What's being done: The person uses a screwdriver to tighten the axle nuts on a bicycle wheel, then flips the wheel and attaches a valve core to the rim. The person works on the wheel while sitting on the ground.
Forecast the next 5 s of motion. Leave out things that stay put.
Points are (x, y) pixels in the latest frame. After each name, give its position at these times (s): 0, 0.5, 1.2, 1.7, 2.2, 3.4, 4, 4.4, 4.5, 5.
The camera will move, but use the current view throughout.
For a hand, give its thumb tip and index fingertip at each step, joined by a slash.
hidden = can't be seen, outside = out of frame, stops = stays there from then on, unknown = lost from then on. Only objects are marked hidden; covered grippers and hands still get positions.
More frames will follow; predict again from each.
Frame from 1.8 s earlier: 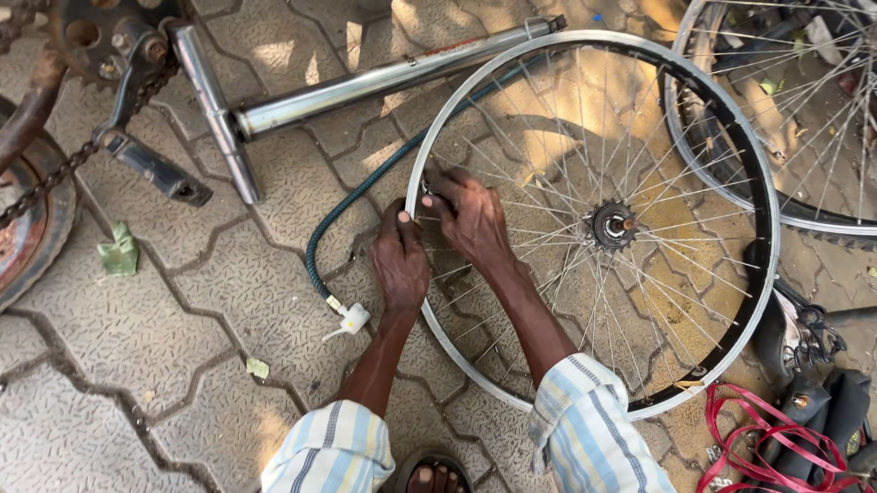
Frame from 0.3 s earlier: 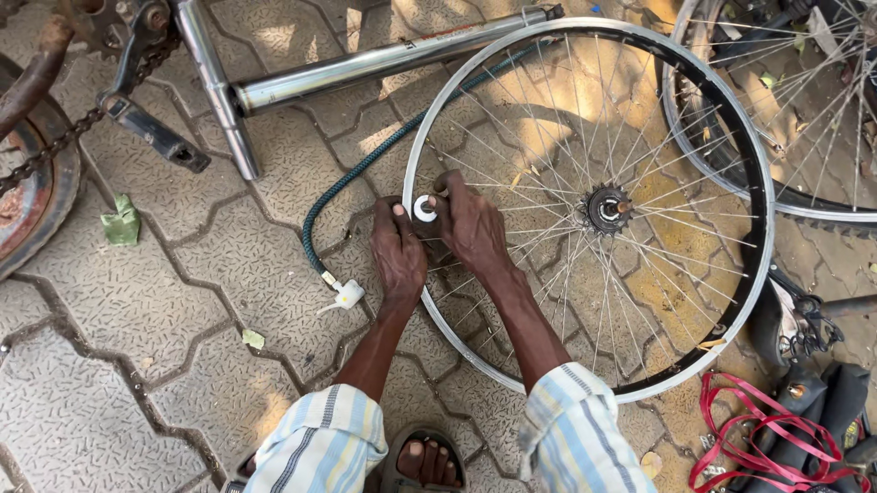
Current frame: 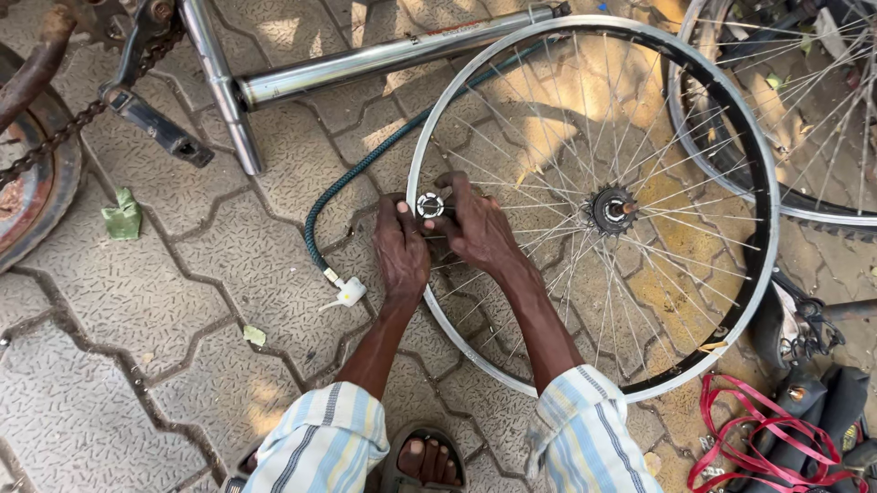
round metal spoke wrench: (430, 205) (429, 205) (429, 205) (428, 205) (427, 205) (444, 191) (435, 173) stops
left hand: (400, 199)/(408, 205) (401, 198)/(407, 202) (400, 196)/(409, 201) (400, 197)/(407, 202) (401, 197)/(408, 201) (398, 197)/(408, 199) (402, 192)/(410, 180) (401, 194)/(408, 178) stops
right hand: (432, 222)/(442, 188) (428, 218)/(436, 188) (445, 192)/(442, 188) (433, 200)/(429, 184) (427, 203)/(429, 198) (447, 190)/(453, 183) (436, 186)/(447, 149) (436, 185)/(443, 158) (432, 186)/(438, 159) (436, 159)/(451, 163)

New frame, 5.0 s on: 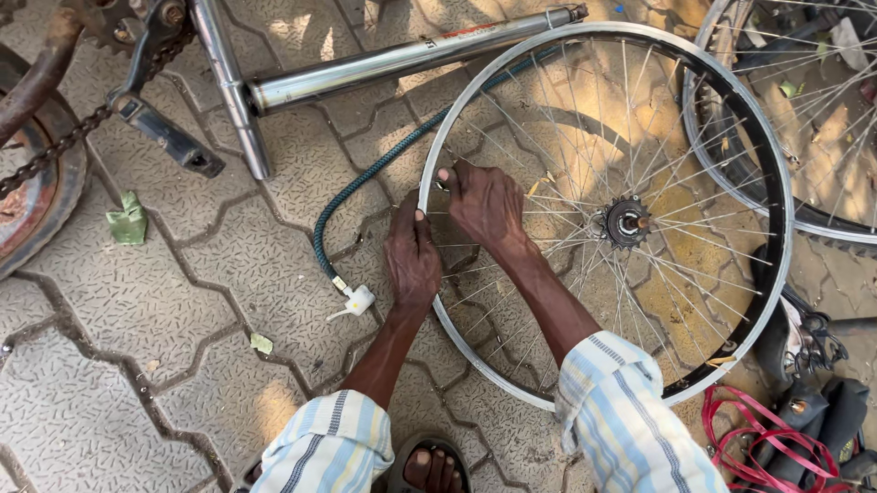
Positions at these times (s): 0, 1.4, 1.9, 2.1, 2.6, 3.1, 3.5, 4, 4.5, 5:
right hand: (451, 171)/(465, 174) (464, 183)/(457, 176) (447, 193)/(456, 184) (446, 189)/(454, 186) (466, 185)/(459, 167) (453, 198)/(450, 164) (443, 176)/(460, 170) (443, 169)/(450, 194) (451, 162)/(453, 180) (447, 171)/(451, 167)

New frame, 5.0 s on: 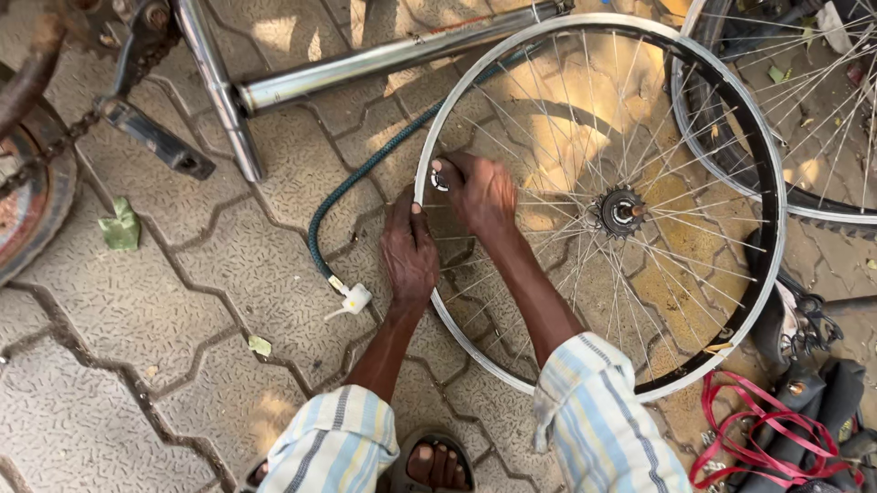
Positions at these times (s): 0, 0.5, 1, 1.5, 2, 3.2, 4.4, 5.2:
right hand: (440, 164)/(444, 160) (438, 160)/(450, 170) (455, 161)/(454, 167) (449, 175)/(451, 179) (438, 177)/(438, 160) (445, 158)/(458, 183) (444, 154)/(451, 182) (445, 167)/(445, 162)

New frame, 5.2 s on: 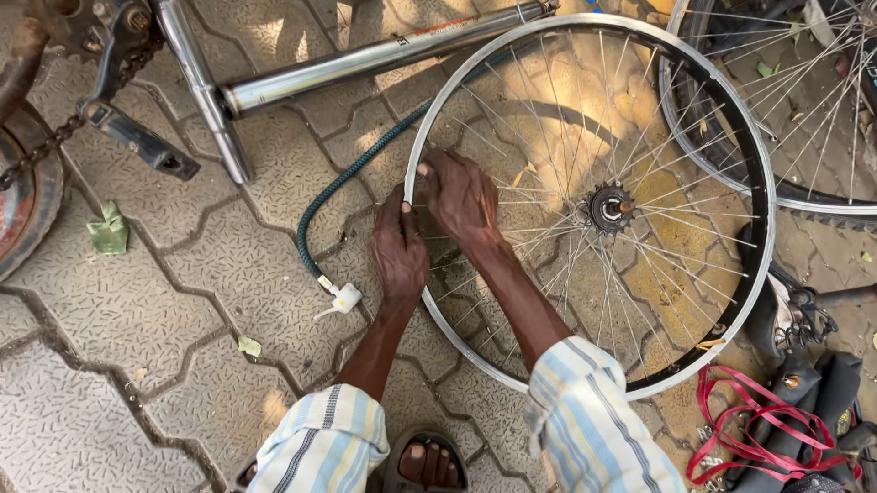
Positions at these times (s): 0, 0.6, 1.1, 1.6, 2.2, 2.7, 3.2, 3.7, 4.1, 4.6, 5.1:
round metal spoke wrench: hidden hidden hidden (430, 176) (428, 173) (424, 179) (426, 177) (428, 177) (440, 174) (457, 165) (459, 171)
right hand: (430, 163)/(431, 159) (435, 168)/(441, 185) (423, 179)/(424, 163) (420, 189)/(434, 163) (418, 178)/(426, 159) (414, 161)/(431, 150) (429, 158)/(435, 151) (442, 147)/(427, 143) (459, 166)/(440, 150) (472, 179)/(467, 154) (476, 168)/(468, 166)

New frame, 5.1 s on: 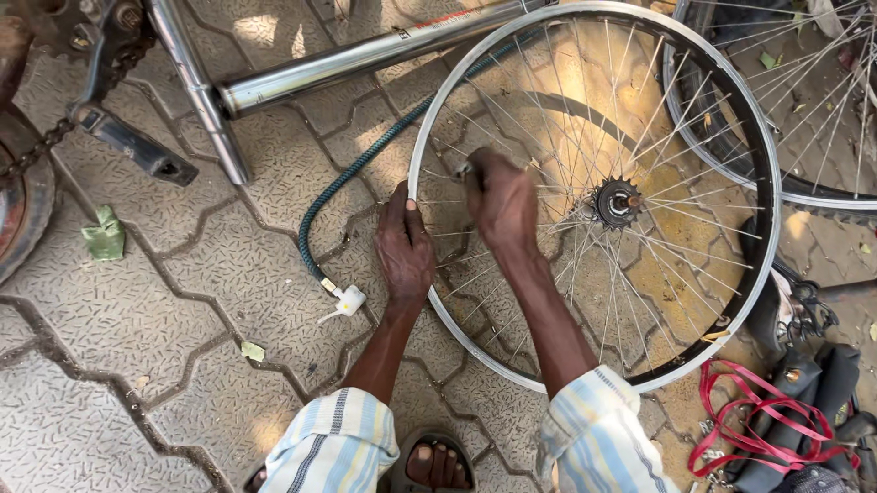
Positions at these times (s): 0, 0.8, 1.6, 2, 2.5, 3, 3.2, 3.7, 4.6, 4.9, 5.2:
round metal spoke wrench: (465, 170) (432, 171) (432, 172) (431, 175) (476, 156) (440, 195) stops
right hand: (481, 167)/(474, 165) (441, 165)/(447, 170) (432, 162)/(436, 151) (440, 157)/(443, 167) (465, 164)/(474, 139) (440, 210)/(435, 174) (441, 203)/(448, 178) (432, 206)/(433, 183) (436, 175)/(429, 196) (432, 173)/(434, 192) (451, 181)/(438, 179)

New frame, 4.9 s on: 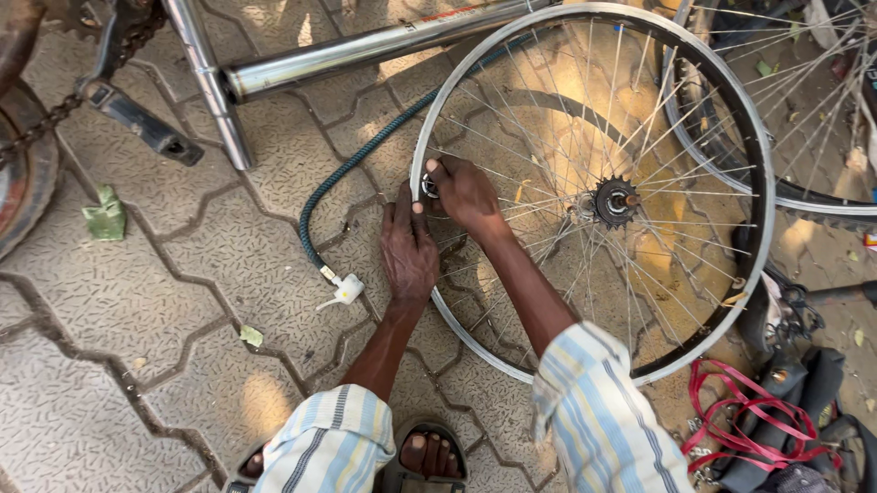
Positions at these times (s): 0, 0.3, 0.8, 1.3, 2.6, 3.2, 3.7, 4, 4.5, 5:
right hand: (432, 162)/(433, 182) (451, 170)/(438, 169) (439, 195)/(442, 182) (438, 194)/(439, 162) (432, 188)/(442, 186) (446, 185)/(448, 181) (441, 182)/(451, 183) (450, 193)/(435, 177) (437, 178)/(436, 171) (442, 165)/(442, 188)

